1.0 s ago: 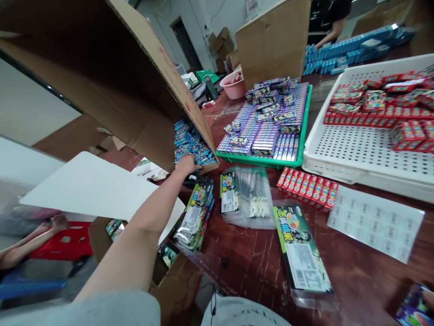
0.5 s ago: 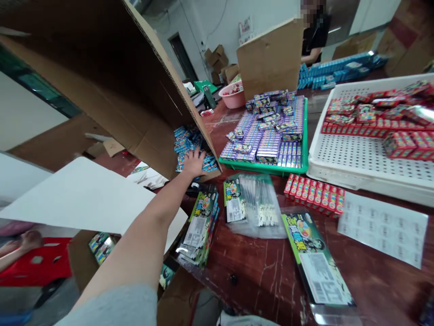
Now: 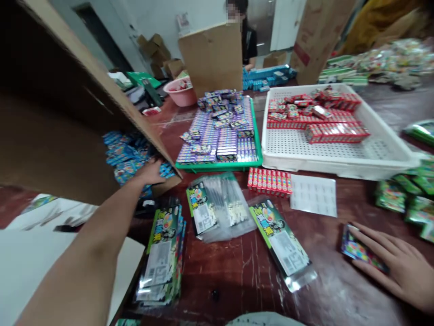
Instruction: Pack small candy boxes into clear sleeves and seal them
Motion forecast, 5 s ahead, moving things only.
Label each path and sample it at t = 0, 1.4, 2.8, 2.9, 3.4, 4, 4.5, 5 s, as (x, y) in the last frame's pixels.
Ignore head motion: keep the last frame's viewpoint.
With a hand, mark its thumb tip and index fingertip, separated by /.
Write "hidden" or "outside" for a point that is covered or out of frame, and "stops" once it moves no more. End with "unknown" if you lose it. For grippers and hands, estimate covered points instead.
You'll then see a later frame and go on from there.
clear sleeve with green printed card: (279, 240) (279, 240) (279, 240) (279, 240) (275, 237) (299, 263) (296, 257) (299, 265)
blue candy box: hidden (364, 251) (355, 270) (351, 272) (377, 298) (375, 285) hidden hidden
purple candy box: (355, 244) (389, 265) (363, 277) (359, 279) (390, 304) (378, 288) (367, 281) (367, 293)
red candy box: hidden outside hidden hidden hidden hidden (412, 297) (410, 304)
left hand: (165, 180)/(165, 160) (391, 279)/(370, 233) (292, 259)/(344, 247) (287, 242)/(329, 247) (302, 273)/(326, 247) (343, 302)/(343, 251) (341, 297)/(336, 247) (335, 301)/(342, 254)
right hand: (358, 262)/(351, 231) (410, 295)/(403, 241) (376, 317)/(354, 246) (367, 310)/(345, 249) outside/(372, 275) (380, 312)/(354, 257) (397, 310)/(370, 262) (402, 325)/(370, 275)

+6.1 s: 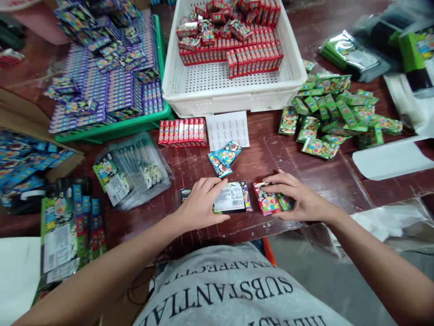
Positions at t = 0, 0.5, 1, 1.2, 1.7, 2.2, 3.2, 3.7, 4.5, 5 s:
clear sleeve with green printed card: (218, 197) (219, 200) (221, 200) (221, 198) (223, 210) (212, 212) (211, 216) (214, 214) (208, 205) (208, 205)
white sticker sheet: (227, 129) (227, 129) (227, 129) (227, 129) (227, 129) (227, 129) (227, 129) (227, 129) (237, 132) (252, 136)
red candy box: (267, 198) (254, 202) hidden hidden hidden hidden hidden hidden hidden hidden
green candy box: (285, 200) (267, 201) (257, 202) (251, 196) (221, 177) hidden hidden hidden hidden hidden
left hand: (226, 216)/(230, 181) (232, 218)/(232, 183) (231, 219)/(232, 184) (232, 218)/(230, 182) (217, 190)/(215, 172) (197, 181)/(201, 179) (201, 180)/(203, 181) (201, 185)/(205, 183) (225, 131)/(224, 103) (234, 114)/(226, 132)
right hand: (275, 215)/(262, 191) (255, 217)/(245, 193) (264, 218)/(251, 189) (255, 215)/(244, 180) (235, 183)/(230, 177) (222, 183)/(222, 176) (212, 177)/(218, 184) (225, 191)/(220, 185) (239, 134)/(244, 126) (270, 119)/(273, 121)

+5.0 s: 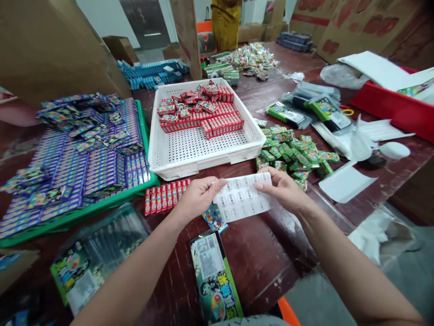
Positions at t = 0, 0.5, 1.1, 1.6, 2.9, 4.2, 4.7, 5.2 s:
clear sleeve with green printed card: (215, 279) (215, 279) (215, 279) (215, 279) (225, 296) (228, 277) (228, 298) (228, 298)
white sticker sheet: (244, 197) (239, 207) (246, 212) (241, 187) (228, 178) stops
left hand: (225, 184)/(221, 197) (217, 184)/(215, 176) (235, 199)/(232, 200) (233, 183)/(228, 182) (209, 266)/(212, 258) (209, 305)/(204, 271) (201, 278)/(205, 268) (207, 273)/(209, 270)
right hand: (256, 184)/(257, 181) (253, 191)/(257, 195) (273, 196)/(270, 196) (269, 189)/(271, 164) (208, 271)/(200, 219) (231, 258)/(242, 216) (232, 269)/(237, 233) (228, 271)/(231, 226)

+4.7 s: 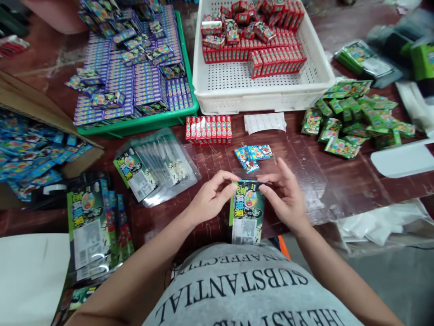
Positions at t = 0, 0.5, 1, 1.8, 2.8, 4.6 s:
clear sleeve with green printed card: (248, 213) (249, 212) (251, 213) (199, 228) (83, 251) hidden
left hand: (236, 187)/(239, 182) (243, 184)/(243, 184) (247, 190)/(248, 183) (187, 199)/(190, 192) (53, 302)/(66, 290) unknown
right hand: (264, 189)/(280, 159) (265, 186)/(275, 153) (278, 184)/(275, 158) (200, 196)/(203, 191) (74, 211)/(97, 193) (221, 187)/(203, 185)

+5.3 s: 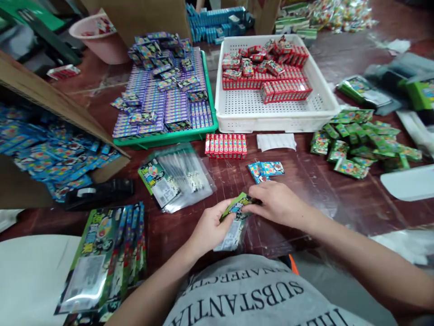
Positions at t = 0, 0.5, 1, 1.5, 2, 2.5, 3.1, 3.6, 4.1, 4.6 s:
clear sleeve with green printed card: (232, 224) (238, 212) (236, 206) (236, 206) (236, 206) (236, 206) (236, 206) (238, 209) (239, 208) (246, 212)
blue candy box: (272, 168) (272, 168) (272, 168) (277, 169) (329, 208) (294, 200) (299, 203) (259, 203) (286, 216) (274, 216)
purple candy box: hidden hidden hidden (209, 122) (248, 166) (283, 205) (284, 205) (294, 212) (306, 219) (290, 213)
left hand: (239, 216)/(244, 200) (240, 195)/(237, 197) (190, 141)/(190, 135) (210, 133)/(210, 126) (275, 227)/(302, 200) (286, 220)/(285, 183) (283, 223)/(286, 185) (232, 221)/(260, 227) (257, 233)/(257, 195) (261, 232)/(264, 196)
right hand: (244, 208)/(248, 203) (251, 192)/(247, 187) (258, 182)/(260, 177) (281, 178)/(279, 156) (328, 207)/(328, 204) (308, 214)/(290, 189) (301, 217)/(295, 180) (264, 225)/(260, 199) (299, 231)/(289, 209) (286, 227)/(274, 207)

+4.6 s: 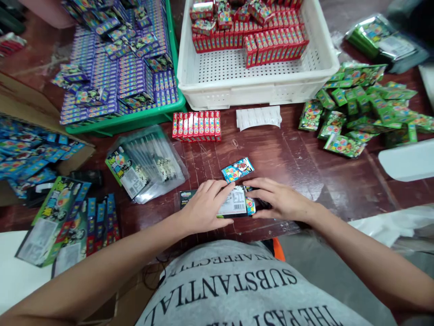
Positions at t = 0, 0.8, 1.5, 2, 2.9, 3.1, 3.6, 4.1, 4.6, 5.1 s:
clear sleeve with green printed card: (217, 202) (222, 203) (220, 204) (220, 204) (220, 204) (220, 204) (231, 204) (229, 201) (231, 201) (243, 190)
red candy box: hidden hidden hidden (222, 116) (285, 180) (282, 178) (284, 200) (262, 199) hidden hidden
green candy box: (344, 145) (344, 145) (344, 145) (333, 169) (296, 178) (301, 178) (301, 202) (273, 199) (268, 199) (255, 164)
left hand: (232, 222)/(236, 185) (238, 220)/(239, 184) (233, 175)/(234, 142) (229, 130)/(222, 98) (285, 202)/(298, 149) (273, 206)/(283, 149) (248, 232)/(255, 182) (236, 220)/(241, 186) (238, 220)/(244, 185) (251, 202)/(230, 163)
right hand: (257, 217)/(245, 197) (257, 219)/(254, 193) (290, 179)/(302, 146) (322, 171)/(339, 147) (301, 178)/(313, 162) (294, 205)/(302, 155) (289, 216)/(280, 187) (270, 226)/(258, 183) (274, 218)/(258, 188) (267, 191)/(268, 164)

